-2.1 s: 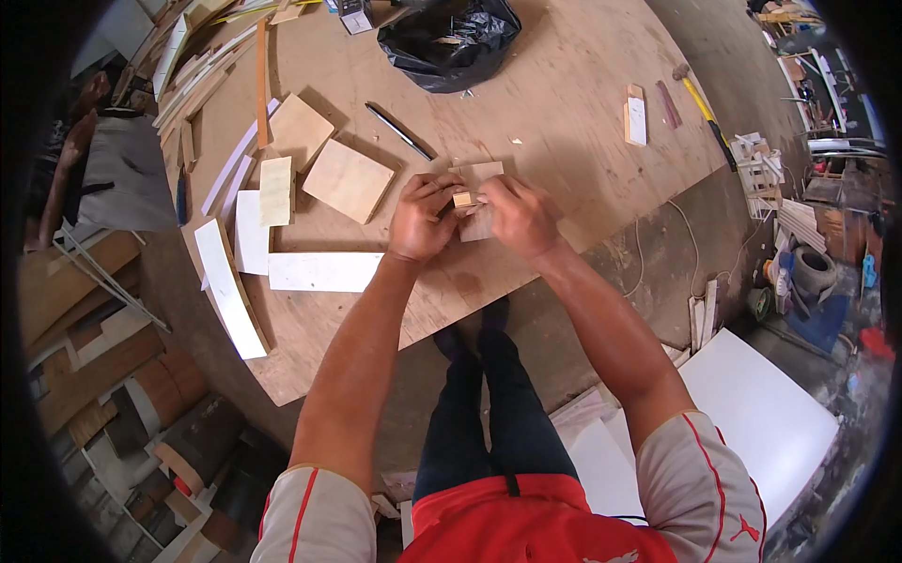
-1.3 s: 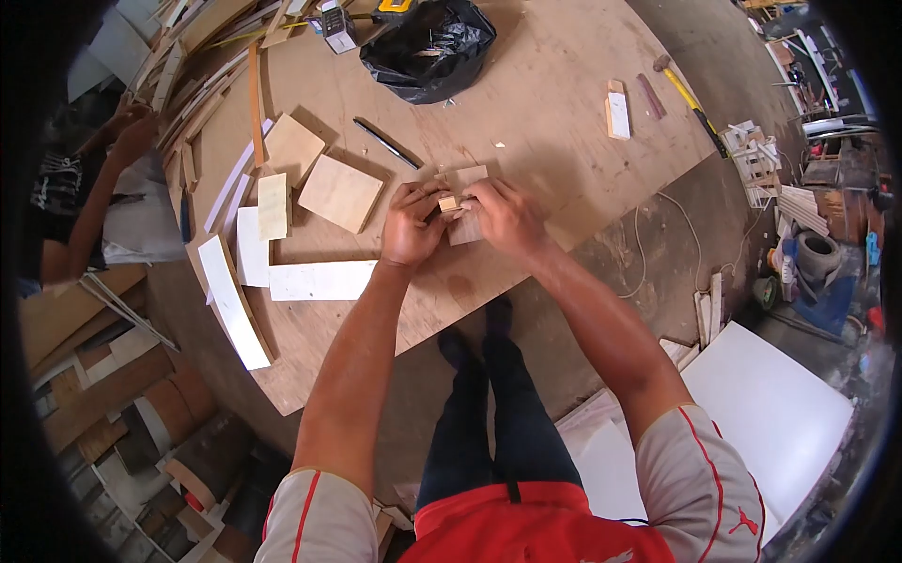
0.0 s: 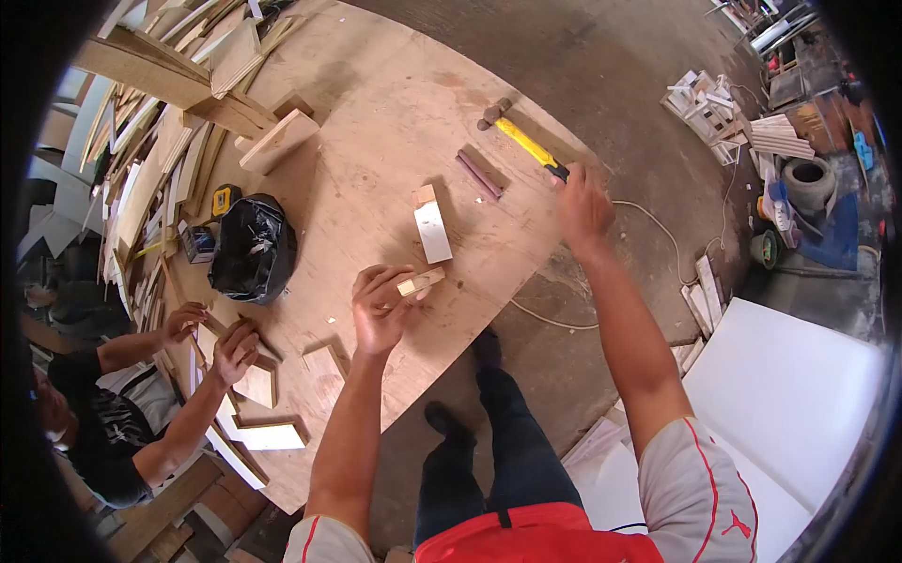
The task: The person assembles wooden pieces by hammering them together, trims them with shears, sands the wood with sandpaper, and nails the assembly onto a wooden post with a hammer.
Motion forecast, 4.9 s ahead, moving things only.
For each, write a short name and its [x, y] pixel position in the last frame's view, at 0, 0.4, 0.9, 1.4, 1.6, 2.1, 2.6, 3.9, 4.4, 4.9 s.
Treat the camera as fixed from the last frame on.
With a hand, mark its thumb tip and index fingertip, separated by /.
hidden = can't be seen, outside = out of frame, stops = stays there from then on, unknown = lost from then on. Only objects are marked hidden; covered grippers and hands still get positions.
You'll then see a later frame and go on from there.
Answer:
yellow-handled hammer: [537, 151] [476, 256] [382, 359] [384, 333] stops
small wooden block: [419, 283] [388, 324] [311, 384] stops
left hand: [421, 294]/[414, 275] [394, 334]/[383, 316] [310, 392]/[303, 380] [320, 389]/[311, 376] stops
right hand: [556, 180]/[571, 171] [488, 295]/[494, 279] [395, 385]/[399, 371] [330, 398]/[321, 377] [323, 388]/[317, 375] [324, 386]/[319, 375] [322, 386]/[318, 374] [326, 382]/[320, 374] [327, 383]/[319, 371] [385, 349]/[395, 334]

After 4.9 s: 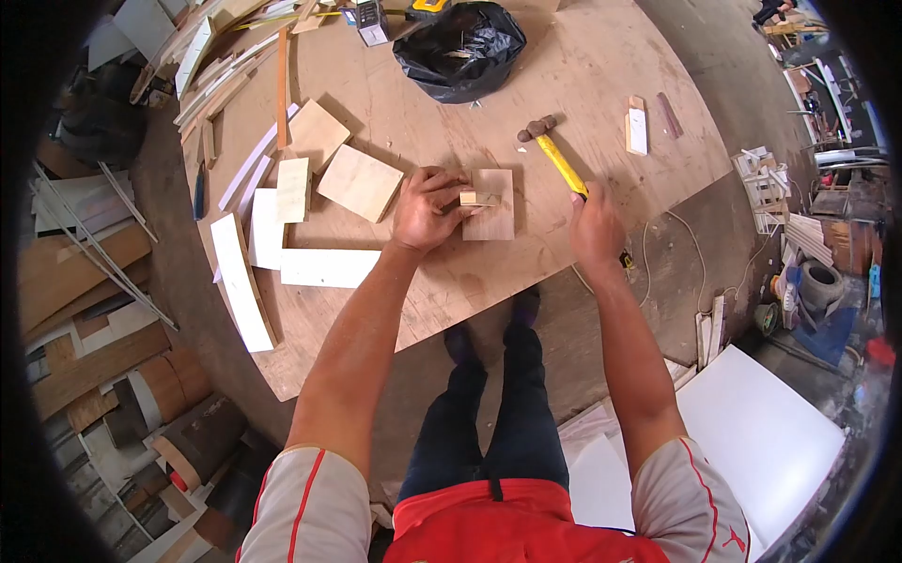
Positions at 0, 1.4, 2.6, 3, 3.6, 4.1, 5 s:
yellow-handled hammer: [576, 186] [530, 257] [548, 276] [552, 268] [550, 262] [529, 264] [570, 188]
right hand: [572, 198]/[587, 189] [536, 278]/[540, 241] [544, 293]/[555, 257] [538, 284]/[549, 246] [548, 279]/[563, 239] [530, 279]/[539, 245] [508, 236]/[519, 221]

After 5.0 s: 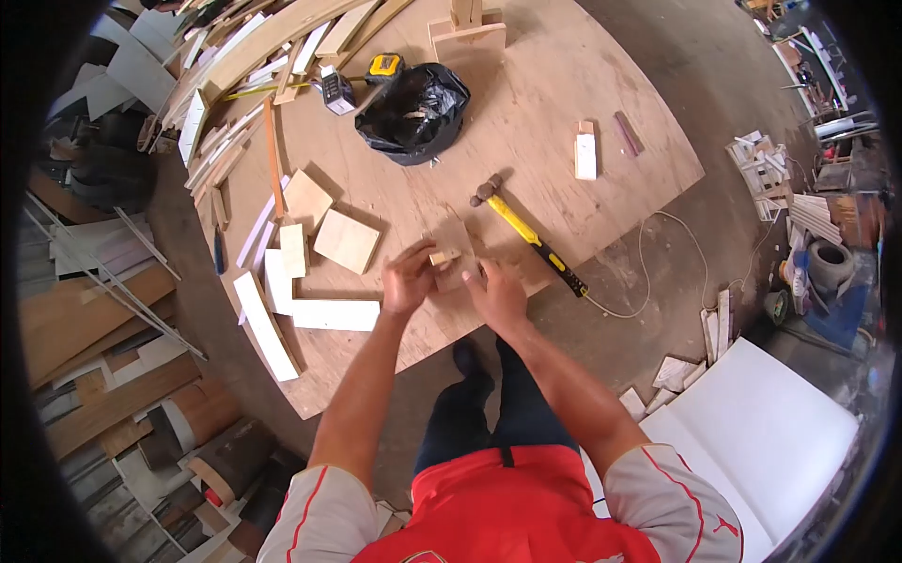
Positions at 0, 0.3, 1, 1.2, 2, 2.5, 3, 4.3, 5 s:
small wooden block: [444, 258] [450, 262] [470, 339] [454, 435] outside outside [562, 456] [444, 239] [433, 231]
square plywood piece: [454, 255] [460, 258] [468, 306] [472, 446] outside outside [573, 448] [421, 237] [414, 226]
left hand: [438, 269]/[438, 250] [459, 273]/[428, 233] [493, 366]/[444, 293] [485, 445]/[428, 391] outside outside [561, 453]/[552, 429] [436, 255]/[419, 249] [407, 224]/[407, 234]
right hand: [469, 277]/[479, 262] [470, 271]/[469, 264] [498, 343]/[496, 316] [531, 432]/[529, 438] outside outside [596, 470]/[600, 449] [461, 244]/[456, 230] [448, 237]/[447, 223]

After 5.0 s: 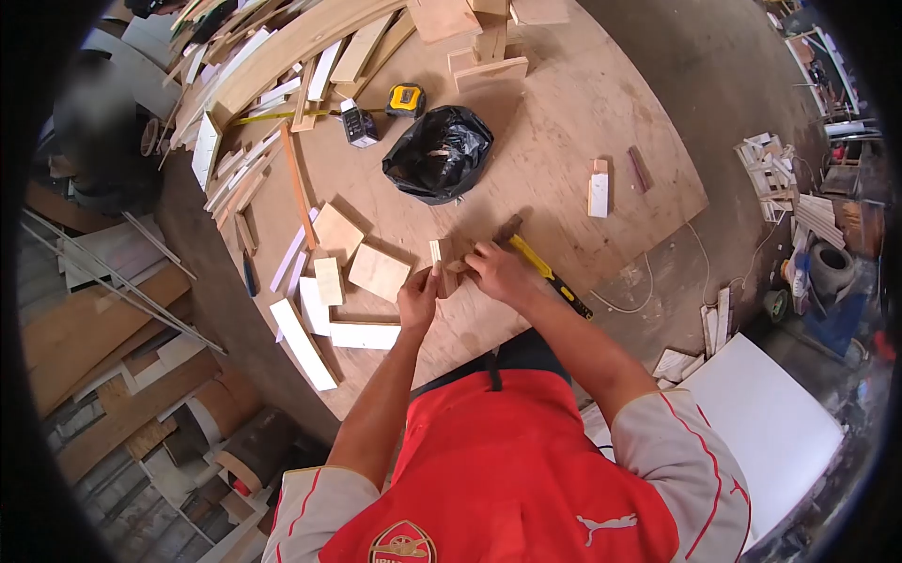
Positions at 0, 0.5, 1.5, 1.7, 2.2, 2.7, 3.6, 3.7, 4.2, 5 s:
square plywood piece: [441, 267] [437, 268] [437, 260] [437, 260] [437, 260] [437, 260] [437, 260] [437, 260] [437, 260] [454, 252]
thin metal nail: hidden hidden hidden hidden [442, 146] [454, 145] [441, 144] [443, 151] [462, 263] [474, 263]
left hand: [436, 266]/[433, 270] [434, 262]/[433, 266] [440, 163]/[432, 148] [440, 166]/[429, 152] [434, 144]/[429, 148] [436, 137]/[442, 151] [431, 143]/[444, 144] [434, 149]/[447, 151] [451, 270]/[446, 248] [467, 268]/[471, 253]
right hand: [471, 272]/[469, 260] [470, 273]/[471, 258] [445, 138]/[443, 133] [449, 141]/[447, 138] [449, 143]/[451, 142] [457, 142]/[454, 148] [446, 153]/[445, 142] [448, 157]/[447, 145] [476, 260]/[476, 257] [480, 266]/[479, 262]

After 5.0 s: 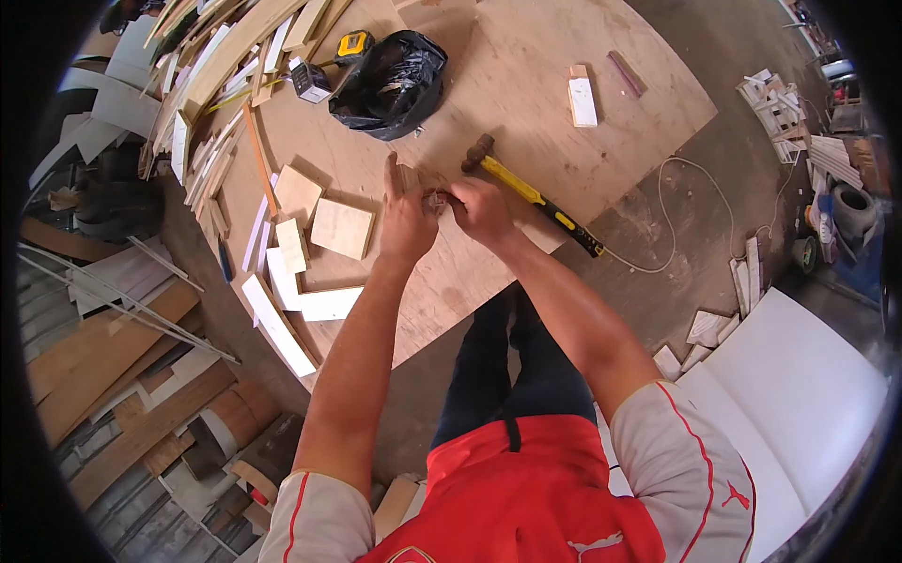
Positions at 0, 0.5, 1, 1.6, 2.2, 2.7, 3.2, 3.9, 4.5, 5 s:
yellow-handled hammer: [531, 196] [531, 196] [531, 196] [531, 196] [531, 196] [506, 212] [490, 235] [496, 243] [490, 233] [487, 229]
left hand: [432, 202]/[435, 183] [426, 202]/[429, 182] [421, 203]/[430, 183] [432, 206]/[432, 191] [438, 204]/[432, 199] [437, 206]/[429, 204] [432, 208]/[428, 202] [436, 205]/[429, 204] [434, 208]/[418, 162] [432, 208]/[416, 159]
right hand: [447, 196]/[444, 190] [447, 195]/[441, 191] [444, 199]/[435, 193] [445, 202]/[440, 197] [468, 196]/[473, 179] [507, 221]/[513, 213] [496, 248]/[496, 222] [499, 256]/[500, 235] [491, 244]/[492, 223] [487, 242]/[485, 215]

